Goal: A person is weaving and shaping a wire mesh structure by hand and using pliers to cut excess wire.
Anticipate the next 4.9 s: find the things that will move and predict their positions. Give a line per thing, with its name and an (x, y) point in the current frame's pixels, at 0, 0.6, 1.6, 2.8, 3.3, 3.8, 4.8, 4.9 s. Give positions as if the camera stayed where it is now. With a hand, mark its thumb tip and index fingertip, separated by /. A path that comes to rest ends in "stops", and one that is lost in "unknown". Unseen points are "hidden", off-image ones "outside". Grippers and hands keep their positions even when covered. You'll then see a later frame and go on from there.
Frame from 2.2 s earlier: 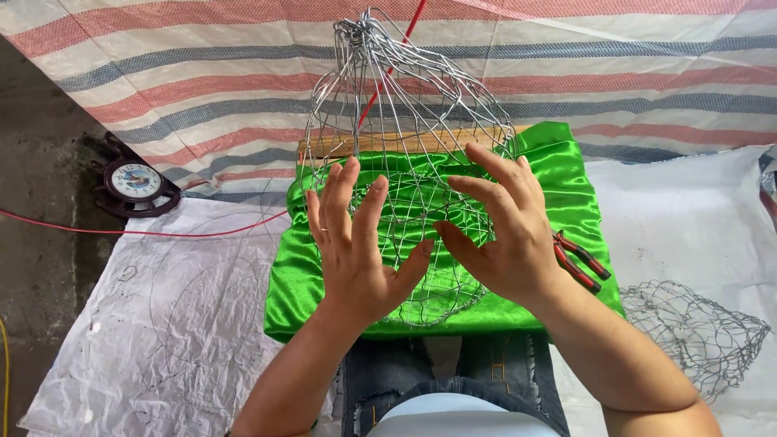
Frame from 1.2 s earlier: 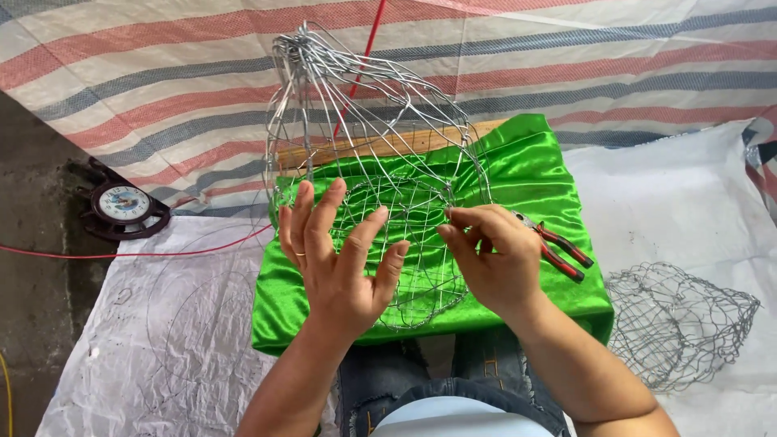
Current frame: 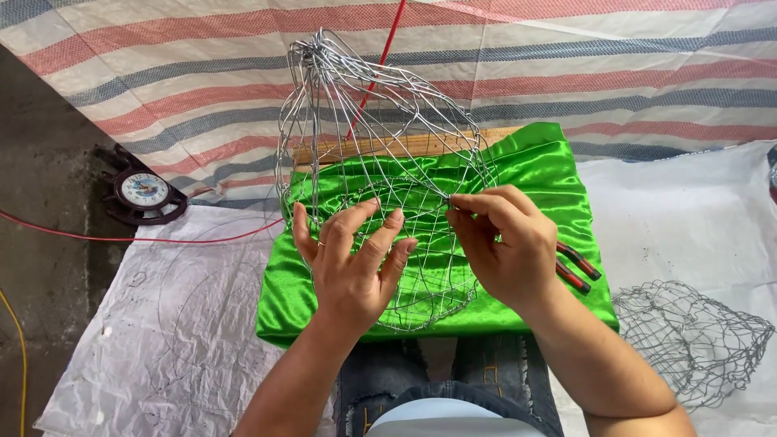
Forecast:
large silver wire mesh basket: (388, 185) (390, 181) (407, 190) (402, 195) stops
left hand: (415, 238)/(405, 214) (429, 172)/(402, 167) (446, 191)/(393, 176) (411, 201)/(397, 200) (399, 185)/(391, 192) (389, 164)/(385, 193) (394, 238)/(318, 156) (396, 237)/(317, 155)
right hand: (454, 205)/(454, 197) (443, 233)/(447, 210) (440, 249)/(439, 224) (434, 266)/(425, 245) (437, 270)/(427, 247) (439, 267)/(428, 244) (434, 254)/(430, 229) (435, 253)/(429, 228)

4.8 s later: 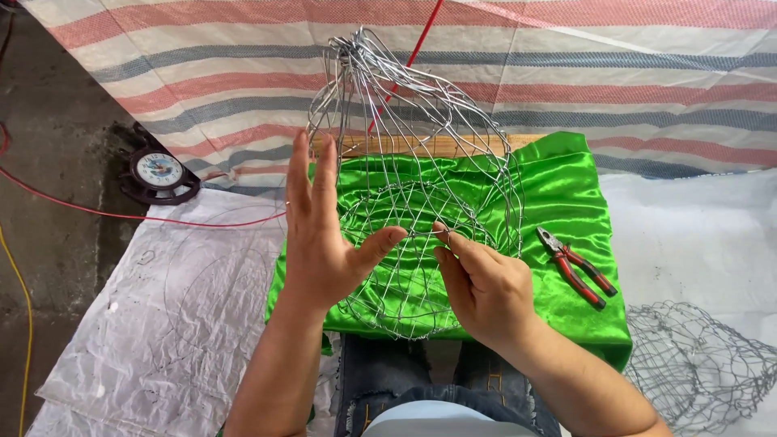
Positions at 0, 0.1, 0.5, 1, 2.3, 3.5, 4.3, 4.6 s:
large silver wire mesh basket: (413, 188) (411, 186) (411, 180) (411, 179) (403, 179) (394, 198) (401, 185) (395, 198)
left hand: (403, 232)/(332, 143) (405, 231)/(331, 142) (403, 245)/(324, 148) (404, 241)/(334, 155) (391, 250)/(321, 167) (328, 217)/(304, 146) (349, 236)/(300, 163) (405, 253)/(333, 200)
right hand: (442, 253)/(440, 227) (443, 251)/(439, 225) (448, 256)/(456, 223) (457, 259)/(437, 231) (473, 254)/(477, 229) (445, 243)/(487, 155) (456, 215)/(479, 201) (500, 199)/(502, 173)

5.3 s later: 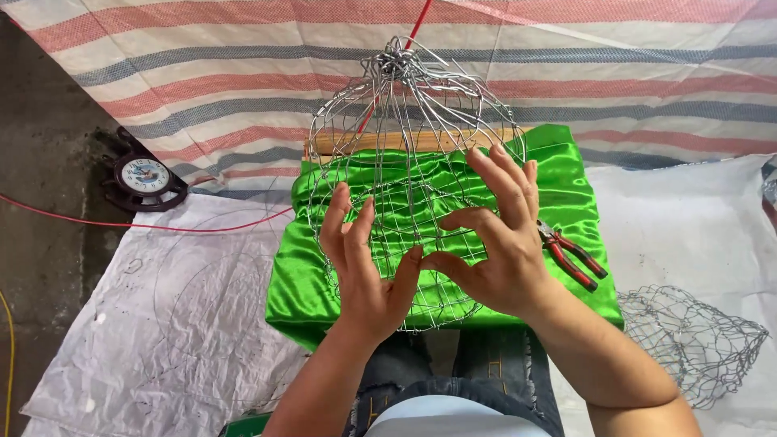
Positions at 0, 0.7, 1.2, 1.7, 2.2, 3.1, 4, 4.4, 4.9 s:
left hand: (419, 244)/(374, 203) (423, 249)/(384, 204) (429, 248)/(415, 227) (425, 247)/(409, 229) (427, 244)/(408, 227) (416, 236)/(417, 205) (421, 207)/(409, 180) (426, 195)/(414, 173) (419, 188)/(416, 168)
right hand: (417, 260)/(442, 226) (437, 248)/(449, 238) (441, 250)/(453, 244) (438, 253)/(448, 238) (436, 258)/(445, 232) (438, 249)/(455, 241) (437, 246)/(451, 228) stops

